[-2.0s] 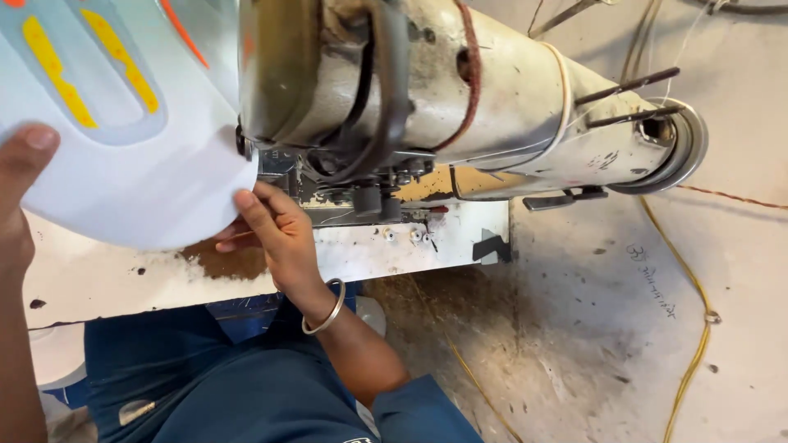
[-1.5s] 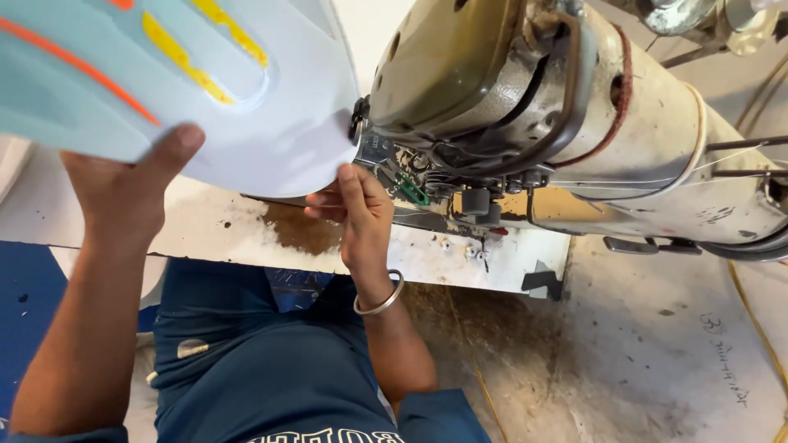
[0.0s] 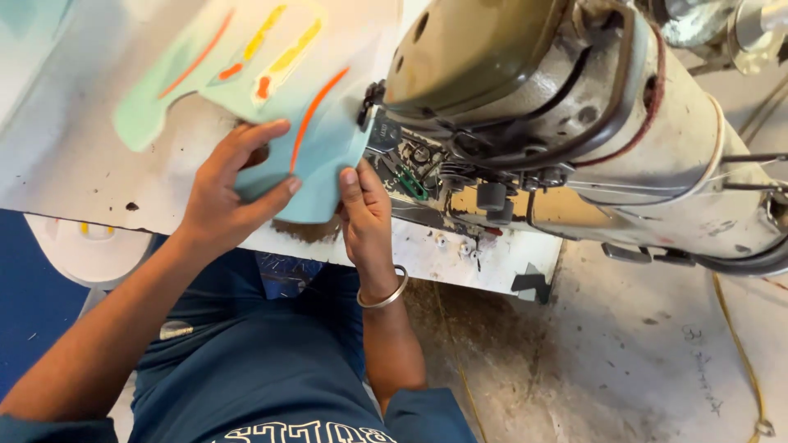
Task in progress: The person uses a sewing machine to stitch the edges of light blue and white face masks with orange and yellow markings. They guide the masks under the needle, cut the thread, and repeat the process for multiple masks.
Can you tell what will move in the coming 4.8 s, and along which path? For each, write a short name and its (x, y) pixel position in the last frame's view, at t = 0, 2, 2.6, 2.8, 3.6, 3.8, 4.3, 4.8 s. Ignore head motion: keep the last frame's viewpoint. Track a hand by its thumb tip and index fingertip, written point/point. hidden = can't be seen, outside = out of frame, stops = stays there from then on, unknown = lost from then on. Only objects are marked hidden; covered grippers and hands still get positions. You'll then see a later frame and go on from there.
light blue and white mask with orange and yellow markings: (268, 64) (304, 40) (304, 40) (304, 40) (304, 40) (304, 40) (335, 12) hidden
light blue and white mask with orange and yellow markings: (18, 43) (202, 212) (275, 294) (262, 292) (236, 264) (234, 250) (215, 262) (243, 228)
left hand: (296, 185)/(283, 127) (195, 242)/(196, 211) (296, 248)/(268, 208) (331, 223)/(330, 180) (336, 175)/(339, 144) (333, 180)/(337, 152) (327, 186)/(331, 155) (218, 204)/(143, 166)
right hand: (351, 171)/(335, 146) (550, 267)/(530, 241) (372, 220)/(356, 203) (355, 193)/(332, 185) (573, 274)/(597, 283) (597, 275)/(624, 280) (413, 46)/(403, 26) (345, 246)/(345, 217)

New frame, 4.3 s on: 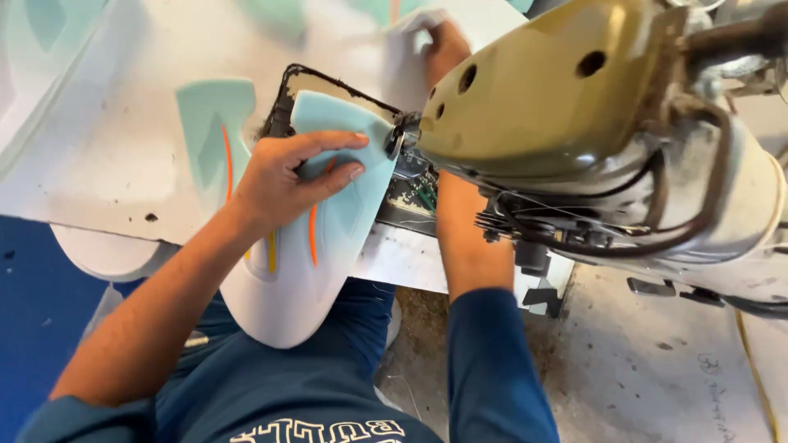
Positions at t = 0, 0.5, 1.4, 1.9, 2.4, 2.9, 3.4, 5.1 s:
light blue and white mask with orange and yellow markings: (271, 228) (276, 211) (275, 125) (301, 93) (212, 143) (272, 173) (274, 132) (312, 49)
left hand: (353, 177)/(359, 145) (241, 199)/(171, 160) (213, 169)/(191, 121) (215, 124)/(204, 105) (236, 249)/(223, 228) (281, 274)/(285, 249) (311, 259)/(291, 218) unknown
right hand: (425, 51)/(416, 32) (364, 241)/(363, 214) (372, 213)/(359, 186) (381, 200)/(356, 199) (383, 196)/(358, 207) (380, 209)/(359, 191) (374, 203)/(353, 181) (300, 252)/(288, 250)

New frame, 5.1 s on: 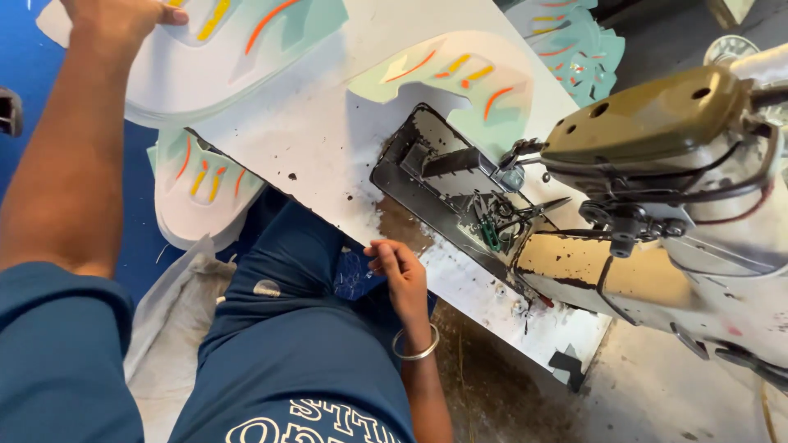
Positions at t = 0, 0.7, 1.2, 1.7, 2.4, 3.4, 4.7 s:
light blue and white mask with orange and yellow markings: hidden (358, 222) (384, 236) (422, 245) (441, 225) (421, 208) (446, 139)
right hand: (387, 248)/(374, 243) (446, 222)/(462, 204) (449, 239)/(437, 233) (474, 227)/(455, 219) (618, 346)/(637, 360) (503, 244)/(474, 232) (470, 231)/(463, 203)

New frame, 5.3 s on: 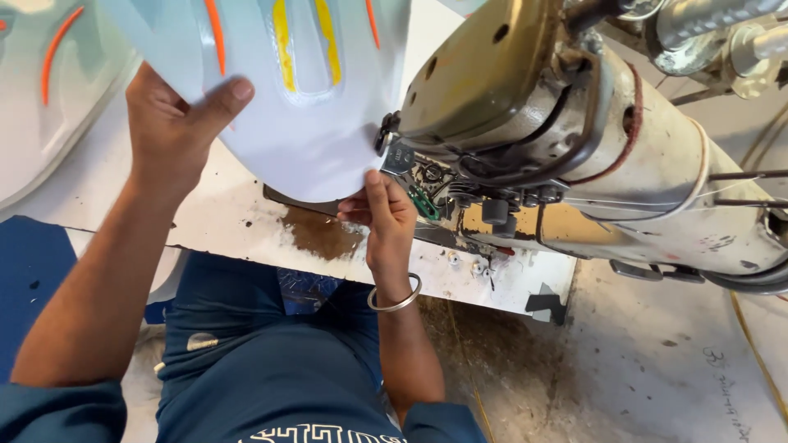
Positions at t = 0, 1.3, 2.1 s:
light blue and white mask with orange and yellow markings: (302, 49) (287, 130) (318, 83)
left hand: (242, 93)/(225, 75) (251, 234)/(256, 225) (342, 157)/(337, 109)
right hand: (378, 177)/(357, 183) (377, 177)/(357, 164) (378, 172)/(352, 171)

